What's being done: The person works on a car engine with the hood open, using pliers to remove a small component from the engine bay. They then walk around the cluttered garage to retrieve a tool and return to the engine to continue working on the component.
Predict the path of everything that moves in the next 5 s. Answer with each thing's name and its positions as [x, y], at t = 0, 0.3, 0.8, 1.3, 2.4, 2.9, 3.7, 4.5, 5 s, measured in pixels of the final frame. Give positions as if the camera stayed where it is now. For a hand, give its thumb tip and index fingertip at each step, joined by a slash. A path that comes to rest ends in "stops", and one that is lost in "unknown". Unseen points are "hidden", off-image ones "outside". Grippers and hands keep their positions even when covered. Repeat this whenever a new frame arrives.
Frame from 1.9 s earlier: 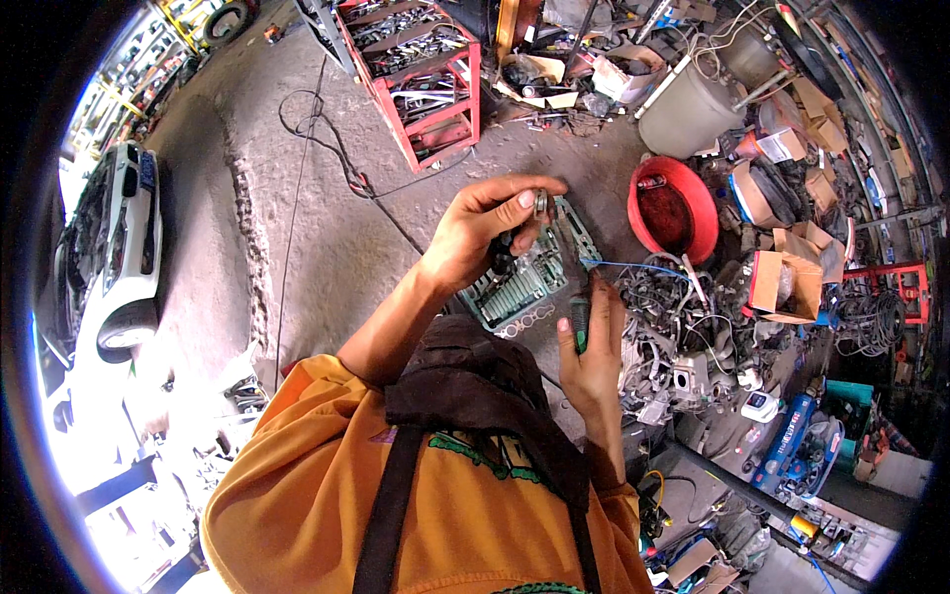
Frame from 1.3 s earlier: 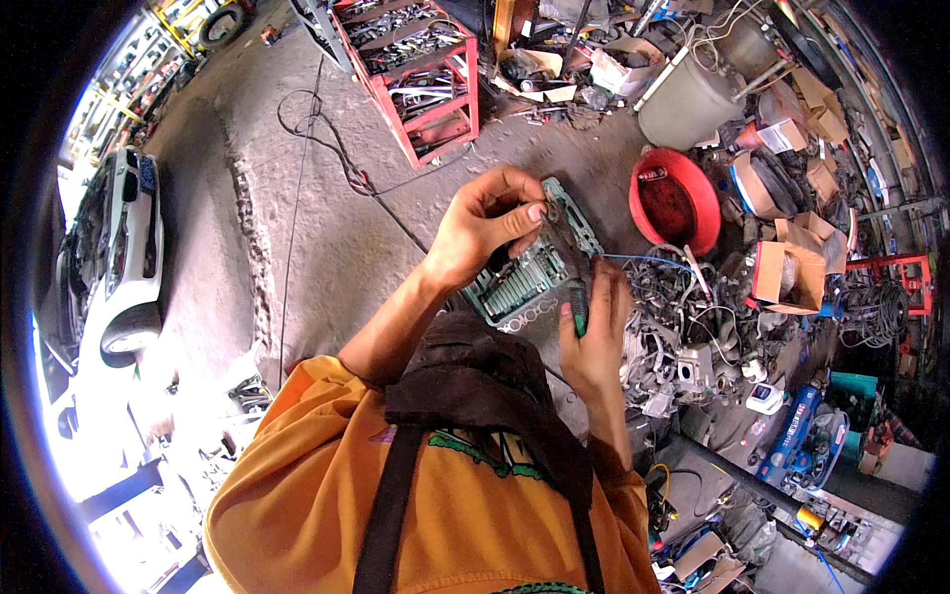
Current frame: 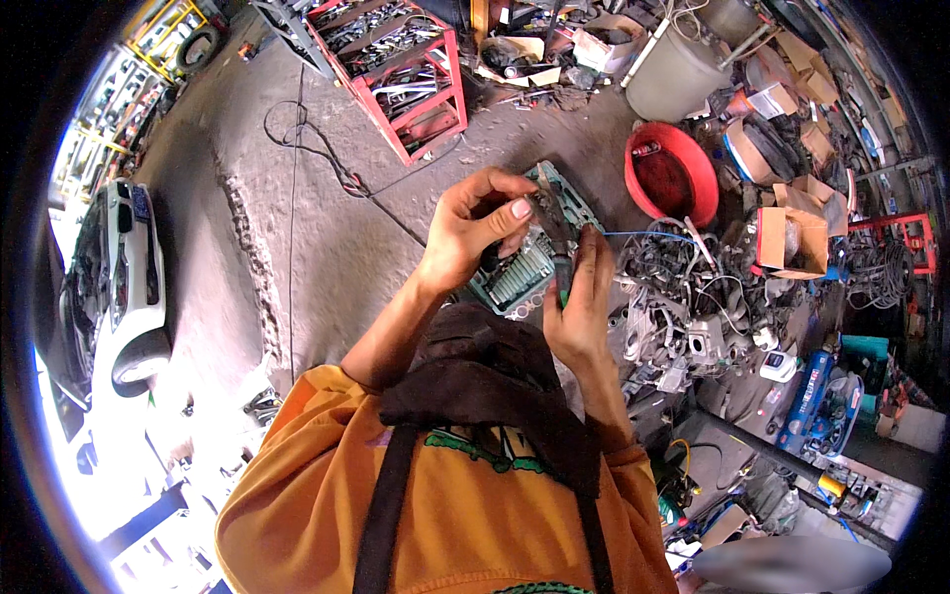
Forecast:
green-handled long-nose pliers: [561, 244] [556, 246] [548, 246] [588, 260] [563, 314] [556, 318] [552, 326] [548, 332] [544, 343]
small black engine part with metal tip: [511, 227] [510, 228] [513, 233] [523, 224] [548, 265] [542, 268] [537, 268] [526, 304] [515, 327]
left hand: [526, 205]/[531, 195] [526, 206]/[528, 200] [533, 216]/[532, 194] [531, 203]/[549, 197] [552, 292]/[576, 258] [548, 299]/[573, 261] [546, 299]/[567, 270] [541, 295]/[545, 293] [546, 312]/[545, 312]
right hand: [557, 281]/[592, 227] [550, 288]/[579, 230] [553, 305]/[564, 256] [615, 316]/[601, 280] [595, 368]/[574, 334] [583, 374]/[563, 336] [572, 393]/[541, 348] [560, 398]/[531, 353] [552, 420]/[526, 363]

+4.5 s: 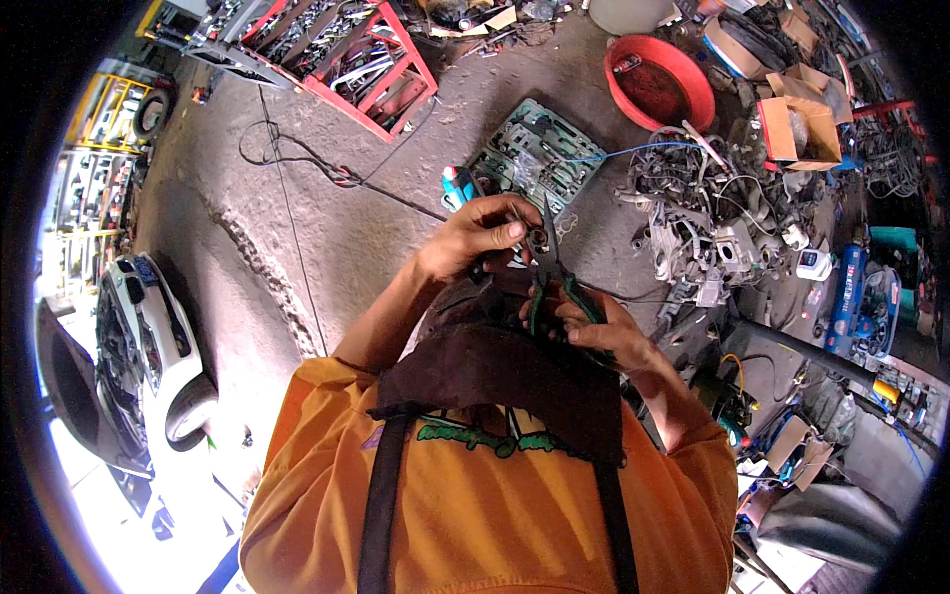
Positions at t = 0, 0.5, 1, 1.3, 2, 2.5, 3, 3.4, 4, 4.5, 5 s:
green-handled long-nose pliers: [549, 267] [547, 280] [563, 246] [566, 243] [559, 253] [541, 267] [554, 258] [552, 252] [559, 244] stops
small black engine part with metal tip: [517, 242] [510, 270] [535, 270] [530, 258] [517, 227] [498, 211] [480, 186] [513, 204] [526, 217] [544, 228] [539, 232]
left hand: [528, 229]/[537, 226] [538, 245]/[539, 246] [569, 295]/[556, 251] [565, 268]/[553, 239] [544, 211]/[549, 215] [515, 176]/[524, 190] [515, 174]/[515, 162] [530, 169]/[539, 181] [548, 182]/[546, 199] [558, 181]/[572, 215] [552, 185]/[565, 218]
right hand: [576, 338]/[538, 294] [574, 363]/[535, 307] [575, 329]/[554, 273] [583, 325]/[552, 271] [598, 334]/[550, 282] [588, 355]/[539, 294] [591, 342]/[545, 287] [585, 338]/[548, 283] [577, 324]/[549, 283] [589, 336]/[556, 278] [593, 329]/[557, 276]

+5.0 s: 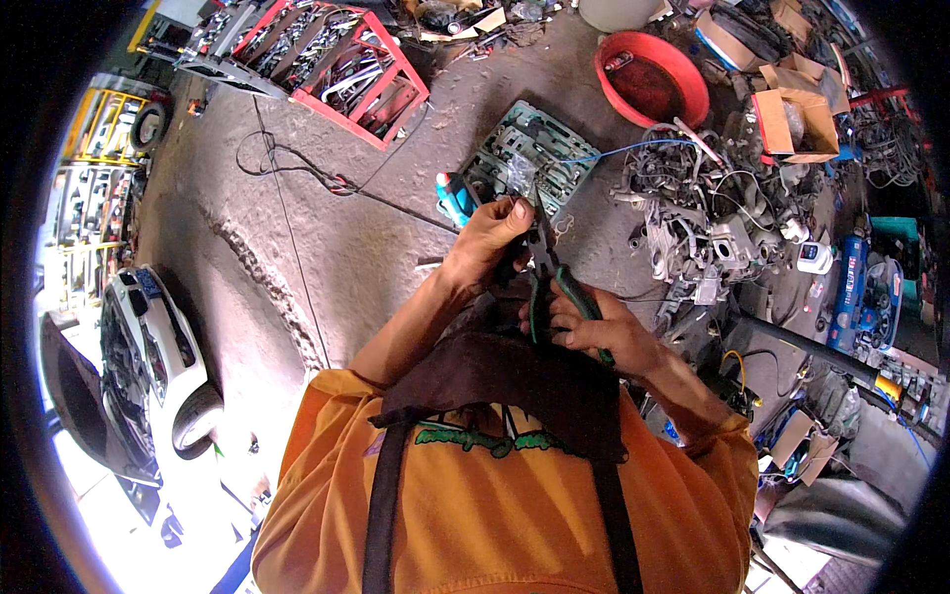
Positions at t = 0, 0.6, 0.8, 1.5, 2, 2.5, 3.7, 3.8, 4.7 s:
green-handled long-nose pliers: [542, 255] [537, 271] [534, 284] [525, 258] [521, 260] [510, 255] [529, 242] [526, 242] [503, 188]
small black engine part with metal tip: [514, 247] [506, 250] [499, 257] hidden hidden hidden [484, 210] [469, 190] [452, 158]
left hand: [522, 200]/[541, 230] [511, 224]/[531, 239] [504, 237]/[534, 245] [573, 318]/[562, 223] [569, 295]/[561, 231] [555, 274]/[544, 216] [497, 166]/[516, 173] [466, 139]/[495, 152] [430, 125]/[455, 132]
right hand: [570, 342]/[536, 288] [557, 348]/[534, 299] [549, 364]/[537, 292] [530, 311]/[551, 234] [505, 283]/[519, 232] [498, 278]/[511, 220] [532, 322]/[531, 241] [534, 315]/[528, 245] [474, 207]/[485, 188]

